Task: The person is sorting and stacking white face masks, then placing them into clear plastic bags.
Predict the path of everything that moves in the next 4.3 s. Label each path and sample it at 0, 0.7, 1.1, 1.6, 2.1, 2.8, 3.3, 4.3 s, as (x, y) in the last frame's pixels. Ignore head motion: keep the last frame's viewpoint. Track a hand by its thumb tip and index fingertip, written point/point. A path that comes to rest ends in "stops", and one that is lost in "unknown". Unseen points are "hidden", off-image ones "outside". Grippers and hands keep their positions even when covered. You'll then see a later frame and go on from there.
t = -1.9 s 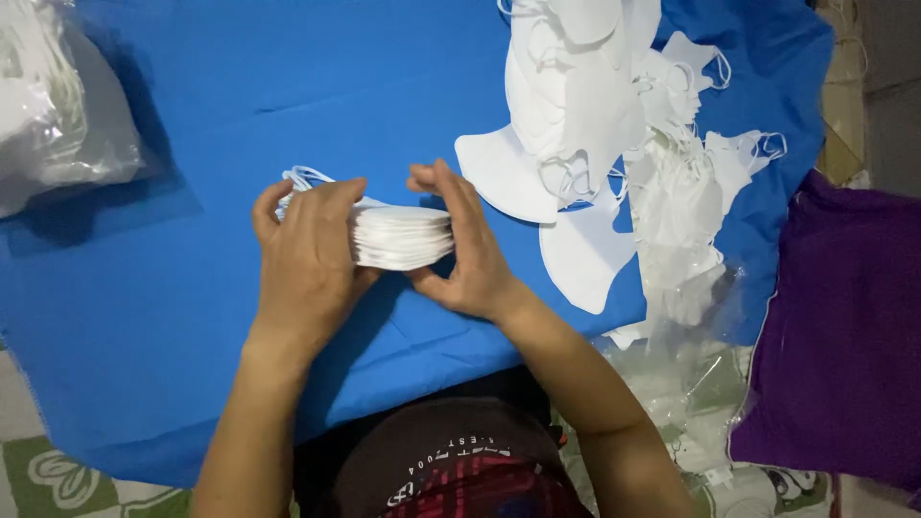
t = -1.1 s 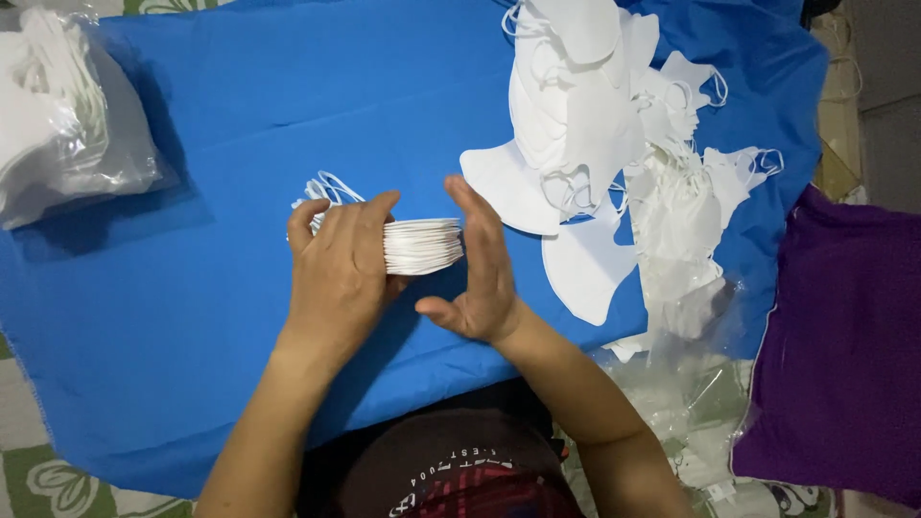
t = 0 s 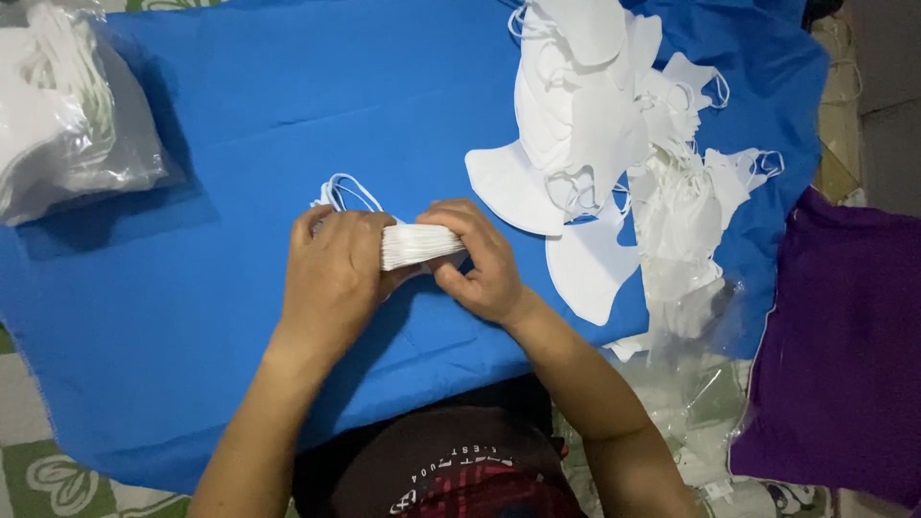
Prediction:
stack of white face masks: (400, 245) (410, 287) (414, 286) (405, 286) stops
clear plastic bag: hidden (695, 370) (696, 354) (700, 348) (463, 205) (318, 122) (337, 113) (366, 92)
left hand: (411, 263)/(394, 216) (389, 273)/(364, 281) (393, 269)/(351, 270) (376, 274)/(323, 250) (431, 294)/(418, 216) (304, 180)/(255, 111) (321, 166)/(252, 91) (337, 189)/(329, 188)
right hand: (429, 252)/(424, 216) (457, 278)/(481, 219) (674, 319)/(715, 304) (726, 330)/(730, 328) (462, 295)/(450, 288) (448, 207)/(437, 191) (446, 181)/(434, 175) (429, 169)/(426, 166)

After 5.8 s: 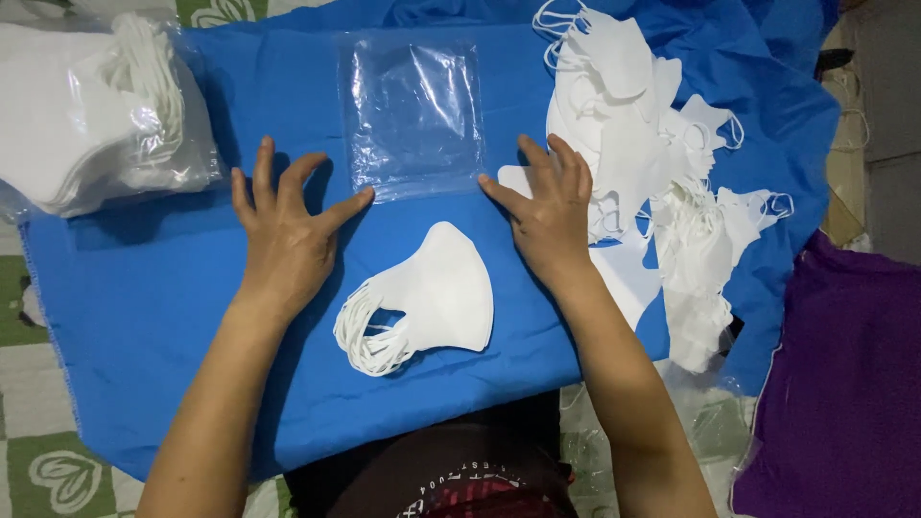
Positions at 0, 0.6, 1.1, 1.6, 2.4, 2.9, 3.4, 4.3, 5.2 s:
stack of white face masks: (429, 298) (430, 300) (433, 297) (441, 312) (433, 378) (405, 334) (402, 281) (406, 264) (400, 243)
clear plastic bag: (414, 118) (418, 127) (418, 127) (418, 127) (383, 157) (389, 164) (382, 152) (376, 143) (368, 133)
left hand: (333, 213)/(371, 197) (433, 288)/(396, 243) (446, 283)/(406, 251) (450, 307)/(427, 265) (401, 231)/(398, 211) (381, 224)/(393, 215) (375, 212)/(384, 198) (381, 223)/(398, 209) (349, 220)/(340, 221)
right hand: (502, 190)/(480, 182) (459, 294)/(480, 242) (453, 290)/(473, 241) (456, 308)/(465, 266) (481, 338)/(475, 320) (452, 303)/(445, 266) (422, 266)/(428, 211) (431, 246)/(431, 224) (428, 270)/(400, 226)

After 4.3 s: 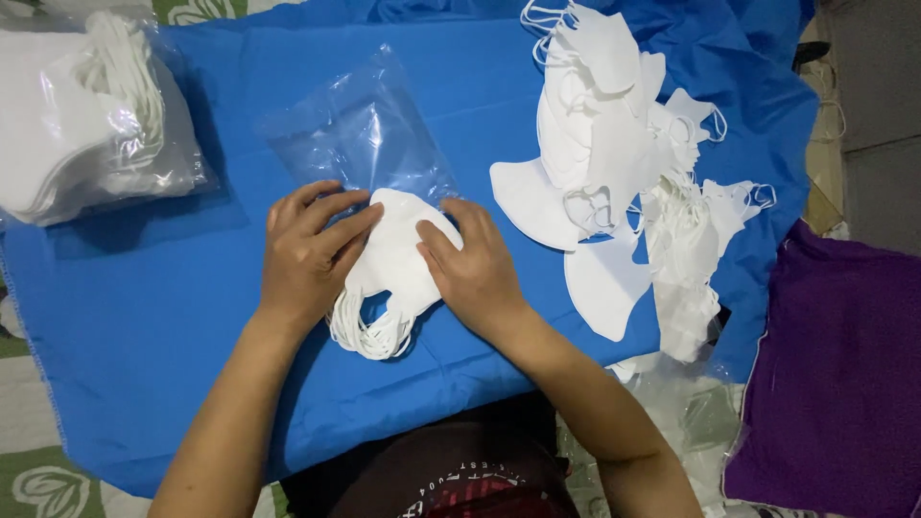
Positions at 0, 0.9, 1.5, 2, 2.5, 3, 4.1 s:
stack of white face masks: (394, 262) (388, 241) (385, 225) (385, 210) (380, 198) (376, 168) (373, 147)
clear plastic bag: (360, 140) (351, 130) (353, 126) stops
left hand: (368, 221)/(385, 206) (334, 219)/(325, 219) (327, 214)/(326, 219) (326, 209)/(324, 215) (326, 200)/(317, 208) (331, 208)/(318, 209) (328, 217)/(326, 220)
right hand: (419, 243)/(419, 220) (417, 267)/(387, 223) (408, 259)/(383, 211) (412, 237)/(352, 202) (404, 224)/(340, 187) (384, 222)/(346, 166) (376, 184)/(325, 141)

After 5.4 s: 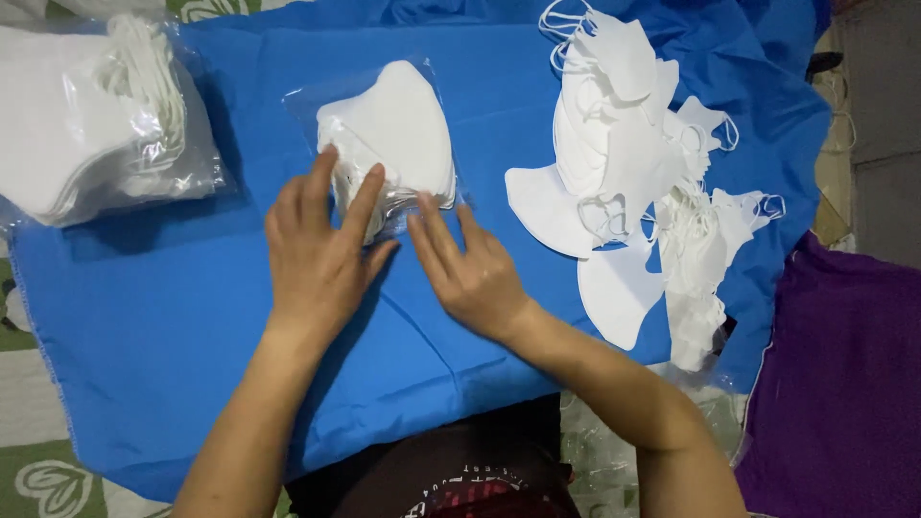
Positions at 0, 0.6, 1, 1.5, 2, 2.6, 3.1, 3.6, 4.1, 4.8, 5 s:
stack of white face masks: (387, 141) (383, 137) (382, 140) (395, 140) (395, 145) (405, 144) (410, 143) (418, 144) (416, 146) (412, 155) (411, 154)
clear plastic bag: (377, 144) (380, 146) (381, 149) (392, 149) (390, 152) (400, 151) (405, 151) (414, 151) (413, 156) (409, 162) (408, 165)
left hand: (387, 235)/(382, 169) (360, 197)/(346, 179) (364, 210)/(352, 195) (393, 224)/(390, 198) (410, 216)/(411, 154) (451, 210)/(424, 175) (447, 200)/(440, 177) (406, 217)/(437, 185) (402, 241)/(406, 233) (371, 235)/(369, 239) (373, 241)/(371, 248)
right hand: (429, 230)/(406, 210) (390, 292)/(384, 250) (397, 290)/(390, 255) (494, 219)/(488, 203) (476, 216)/(482, 200) (484, 218)/(486, 225) (482, 221)/(485, 229) (470, 247)/(466, 217) (456, 247)/(462, 251) stops

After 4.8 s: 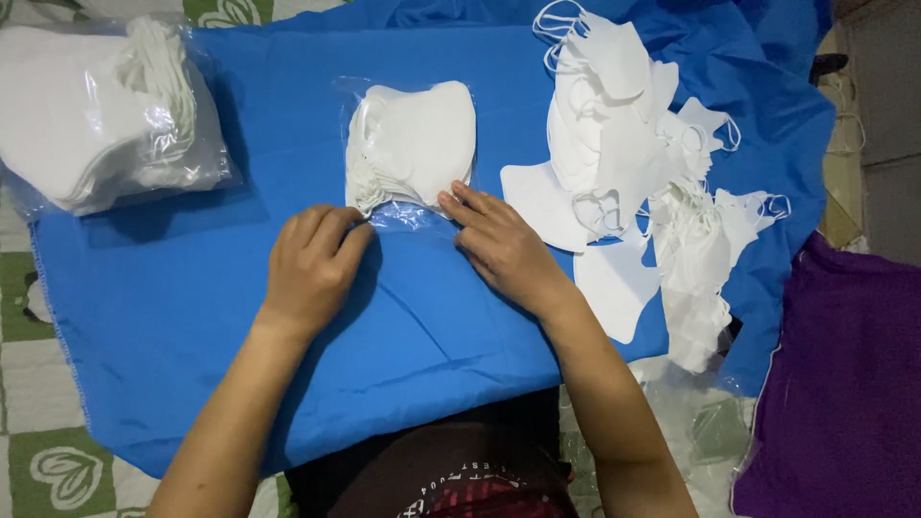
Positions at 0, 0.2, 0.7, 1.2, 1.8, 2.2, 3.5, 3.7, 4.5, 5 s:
stack of white face masks: (412, 147) (410, 146) (409, 148) (416, 157) (417, 158) (417, 157) (146, 263) stops
clear plastic bag: (409, 154) (407, 156) (406, 159) (413, 157) (414, 158) (414, 157) (150, 265) stops
white face mask: (544, 204) (544, 204) (544, 204) (544, 204) (544, 204) (544, 204) (544, 204) (544, 204) (552, 202) (456, 208)
left hand: (370, 223)/(369, 228) (371, 229)/(369, 235) (365, 240)/(367, 244) (351, 222)/(346, 222) (354, 203)/(348, 202) (358, 205)/(342, 190) (83, 296)/(52, 275) (89, 306)/(25, 286) (443, 253)/(455, 231) (394, 247)/(408, 180)
right hand: (453, 240)/(458, 241) (454, 239)/(460, 242) (462, 243)/(462, 242) (474, 223)/(461, 219) (470, 200)/(474, 194) (468, 201)/(477, 196) (399, 278)/(393, 269) (428, 287)/(421, 271) (557, 226)/(549, 220) (508, 227)/(503, 187)

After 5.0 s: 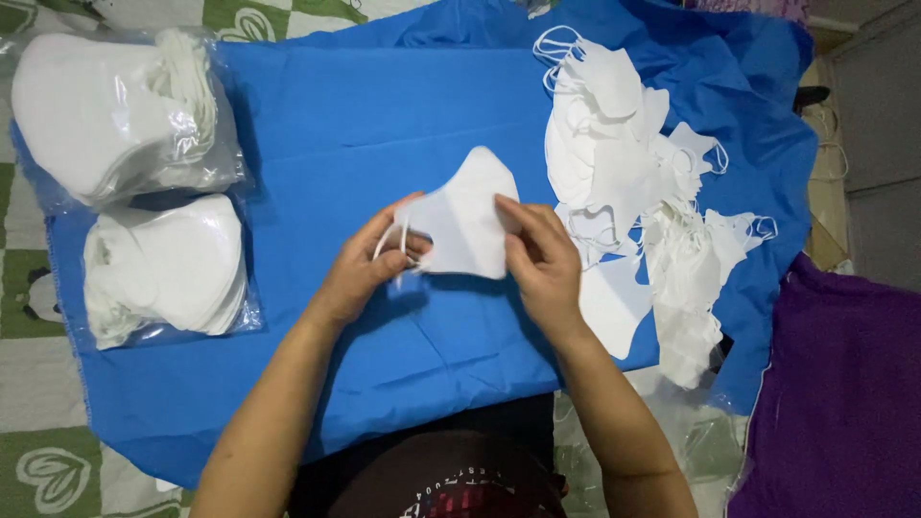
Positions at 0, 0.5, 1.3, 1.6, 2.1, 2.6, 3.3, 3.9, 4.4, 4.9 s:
white face mask: (460, 219) (442, 193) (446, 196) (446, 196) (446, 196) (446, 196) (446, 196) hidden hidden hidden
white face mask: (625, 173) (625, 173) (625, 173) (608, 173) (599, 237) (472, 197) (449, 197) (451, 197) (451, 197) hidden
white face mask: (593, 233) (593, 233) (593, 233) (593, 233) (593, 233) (593, 233) (593, 233) (587, 218) (562, 224) (458, 189)
left hand: (400, 256)/(412, 194) (372, 198)/(377, 183) (384, 208)/(368, 186) (377, 211)/(363, 189) (397, 227)/(364, 183) (398, 222)/(400, 181) (375, 205)/(376, 192) (387, 198)/(370, 173) (398, 204)/(383, 171) (402, 233)/(400, 181)
right hand: (508, 238)/(504, 200) (481, 212)/(470, 185) (653, 166)/(662, 147) (583, 172)/(608, 122) (633, 235)/(620, 231) (500, 239)/(496, 235) (503, 234)/(466, 215) (535, 250)/(565, 223) (570, 250)/(570, 225) (511, 224)/(504, 196)

